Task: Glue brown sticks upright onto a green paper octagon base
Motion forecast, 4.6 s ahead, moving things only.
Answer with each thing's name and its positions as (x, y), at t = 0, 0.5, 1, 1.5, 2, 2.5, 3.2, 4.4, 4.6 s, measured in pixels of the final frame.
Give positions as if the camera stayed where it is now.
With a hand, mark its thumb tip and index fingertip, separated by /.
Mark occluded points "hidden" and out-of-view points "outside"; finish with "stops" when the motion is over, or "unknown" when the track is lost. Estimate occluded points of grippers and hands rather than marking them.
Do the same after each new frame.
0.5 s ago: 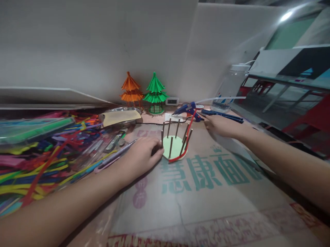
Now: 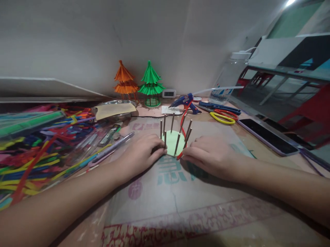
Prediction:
left hand: (166, 149)/(166, 151) (168, 153)/(167, 151) (171, 159)/(162, 158) (173, 156)/(174, 156) (168, 152)/(171, 152) (173, 154)/(171, 152) (169, 151)/(172, 151) (172, 154)/(172, 154) (172, 154)/(172, 155)
right hand: (187, 158)/(185, 158) (179, 157)/(181, 155) (179, 154)/(183, 155) (177, 154)/(181, 153) (193, 138)/(192, 140) (182, 147)/(179, 146) (179, 151)/(179, 151) (178, 154)/(175, 145) (185, 148)/(178, 127)

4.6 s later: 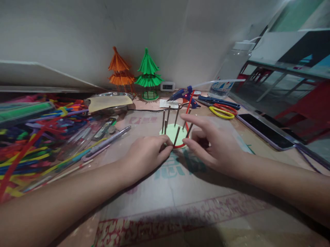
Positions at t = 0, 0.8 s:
right hand: (184, 142)/(177, 120) (183, 147)/(178, 146)

